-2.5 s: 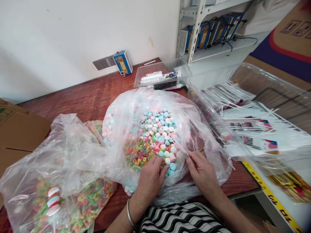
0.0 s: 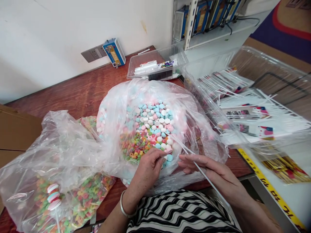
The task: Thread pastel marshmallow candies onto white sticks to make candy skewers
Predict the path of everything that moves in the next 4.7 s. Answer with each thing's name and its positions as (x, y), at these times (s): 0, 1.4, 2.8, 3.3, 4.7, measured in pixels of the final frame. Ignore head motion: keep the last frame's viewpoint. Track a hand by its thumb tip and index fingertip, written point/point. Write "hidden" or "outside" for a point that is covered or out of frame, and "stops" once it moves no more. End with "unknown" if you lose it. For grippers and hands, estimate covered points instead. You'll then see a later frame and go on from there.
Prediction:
white stick: (204, 175) (168, 152) (164, 155) stops
white and pink marshmallow: hidden (157, 139) (160, 151) stops
left hand: (165, 158)/(172, 155) (160, 141)/(155, 138) (139, 145)/(146, 138) (143, 143)/(147, 140) (153, 144)/(154, 143)
right hand: (199, 167)/(185, 157) (174, 161)/(165, 152) (165, 155)/(169, 164) (162, 154)/(166, 163) (164, 157)/(165, 164)

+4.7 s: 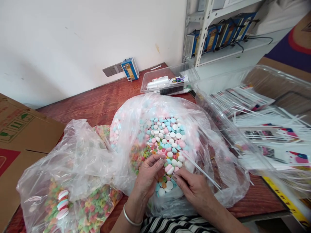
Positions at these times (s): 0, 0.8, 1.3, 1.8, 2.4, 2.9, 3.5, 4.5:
white stick: (173, 174) (185, 172) (192, 167) (192, 167) (190, 165) (187, 167) stops
white and pink marshmallow: (169, 169) (180, 167) (188, 163) (188, 162) (186, 160) (183, 162) stops
pink and white marshmallow: hidden hidden hidden hidden (165, 134) (166, 144) (166, 144) (170, 146)
green gummy ring: (164, 161) (177, 162) (185, 158) (185, 157) (183, 155) (181, 157) stops
left hand: (164, 160)/(165, 158) (168, 149)/(171, 149) (168, 145)/(169, 146) (169, 137)/(168, 134) (171, 140)/(170, 138) (171, 145)/(169, 142) (172, 145)/(169, 139) (174, 149)/(174, 143)
right hand: (176, 176)/(176, 184) (184, 171)/(182, 179) (192, 168)/(190, 176) (192, 168)/(190, 175) (189, 167)/(186, 173) (188, 167)/(186, 176) (187, 171)/(189, 181) (186, 166)/(180, 173)

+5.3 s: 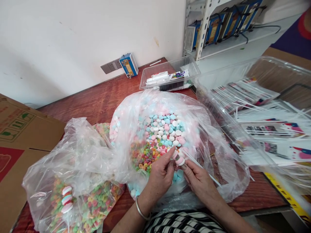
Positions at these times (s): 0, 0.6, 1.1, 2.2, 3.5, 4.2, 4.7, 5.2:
white stick: (184, 166) (179, 169) (177, 171) (179, 168) (180, 170) (183, 171) (196, 175) (201, 173)
white and pink marshmallow: (180, 161) (174, 165) (173, 167) (174, 164) (176, 166) (178, 166) (190, 169) (196, 167)
pink and white marshmallow: (175, 154) (167, 158) (164, 160) (167, 158) (170, 160) (172, 158) (183, 160) (189, 158)
green gummy ring: (177, 157) (170, 161) (169, 163) (170, 161) (173, 163) (175, 162) (186, 164) (192, 162)
orange gummy ring: hidden hidden (156, 153) (159, 150) (165, 157) (169, 153) (179, 155) (185, 153)
left hand: (173, 163)/(174, 147) (149, 155)/(151, 155) (156, 153)/(157, 154) (158, 150)/(159, 151) (164, 157)/(165, 159) (168, 153)/(177, 156) (170, 183)/(171, 184) (166, 159)/(169, 158)
right hand: (182, 164)/(181, 172) (179, 170)/(179, 179) (177, 172)/(178, 181) (178, 169)/(179, 177) (180, 171)/(176, 177) (180, 171)/(179, 179) (193, 177)/(191, 184) (198, 176)/(193, 178)

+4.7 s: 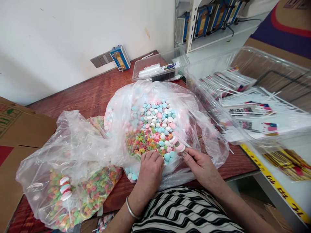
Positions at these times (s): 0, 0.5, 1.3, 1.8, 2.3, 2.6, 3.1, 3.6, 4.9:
white stick: (185, 151) (189, 149) (187, 150) (184, 151) (174, 146) (171, 143) (170, 148) (171, 147) (164, 146)
white and pink marshmallow: (180, 148) (185, 146) (183, 146) (180, 147) (171, 142) (168, 139) (167, 145) (169, 146) (163, 144)
pink and white marshmallow: (174, 140) (179, 139) (176, 139) (174, 141) (165, 135) (162, 132) (160, 141) (161, 141) (156, 139)
blue and white marshmallow: hidden hidden hidden (165, 162) (165, 147) (163, 145) (149, 130) (152, 130) (149, 128)
green gummy ring: (177, 144) (182, 142) (180, 143) (177, 144) (168, 138) (165, 135) (163, 143) (165, 144) (159, 140)
orange gummy ring: (171, 137) (175, 135) (173, 136) (171, 138) (162, 131) (159, 129) (156, 137) (158, 138) (153, 135)
left hand: (163, 163)/(164, 164) (159, 142)/(161, 141) (162, 161)/(166, 162) (161, 167)/(167, 165) (166, 151)/(165, 145) (164, 147)/(164, 144) (151, 131)/(150, 131) (154, 134)/(152, 131) (146, 124)/(154, 127)
right hand: (182, 153)/(181, 160) (187, 152)/(183, 156) (185, 152)/(181, 157) (183, 153)/(178, 156) (169, 150)/(166, 146) (166, 146)/(165, 145) (172, 151)/(172, 159) (171, 150)/(172, 160) (166, 151)/(162, 151)

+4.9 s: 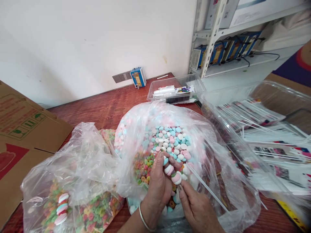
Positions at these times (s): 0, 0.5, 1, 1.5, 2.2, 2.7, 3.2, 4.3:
white stick: (180, 185) (158, 200) hidden hidden hidden (60, 221) hidden hidden
white stick: (207, 188) (207, 188) (201, 179) (197, 175) (182, 178) (193, 178) (198, 176) (195, 176)
white and pink marshmallow: (176, 178) (159, 188) (113, 199) (65, 210) stops
pink and white marshmallow: (169, 170) (155, 179) (112, 189) (67, 200) stops
blue and white marshmallow: (165, 161) (145, 174) (62, 196) (68, 192) stops
left hand: (161, 152)/(168, 156) (143, 168)/(150, 170) (76, 190)/(61, 201) (110, 179)/(108, 173) (183, 172)/(184, 171) (169, 162)/(172, 158) (163, 150)/(167, 151) (175, 131)/(177, 130)
right hand: (180, 189)/(175, 187) (161, 199)/(154, 190) (204, 187)/(201, 186) (204, 180)/(200, 182) (191, 193)/(183, 186) (195, 182)/(190, 180) (202, 180)/(198, 178) (198, 180)/(193, 178)

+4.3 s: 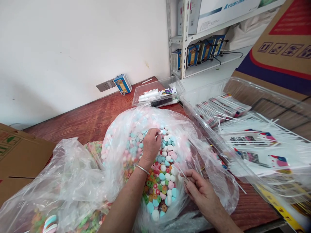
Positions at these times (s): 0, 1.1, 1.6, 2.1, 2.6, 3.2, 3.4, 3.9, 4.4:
white stick: (184, 175) (183, 156) (169, 159) (161, 168) (164, 171) (168, 180) (171, 178) (168, 183) (161, 188)
blue and white marshmallow: (158, 135) (162, 146) (154, 156) (151, 155) (156, 157) (165, 177) (168, 173) (165, 178) (159, 182)
left hand: (160, 134)/(161, 133) (165, 149)/(162, 143) (155, 156)/(155, 152) (152, 157)/(150, 152) (158, 161)/(156, 155) (164, 184)/(165, 176) (143, 175)/(146, 165) (147, 171)/(153, 171) (149, 170)/(149, 169)
right hand: (184, 179)/(181, 178) (174, 154)/(172, 153) (170, 162)/(166, 165) (168, 180)/(161, 165) (167, 178)/(159, 166) (169, 182)/(165, 186) (171, 182)/(174, 192) (169, 186)/(172, 196) (164, 191)/(166, 201)

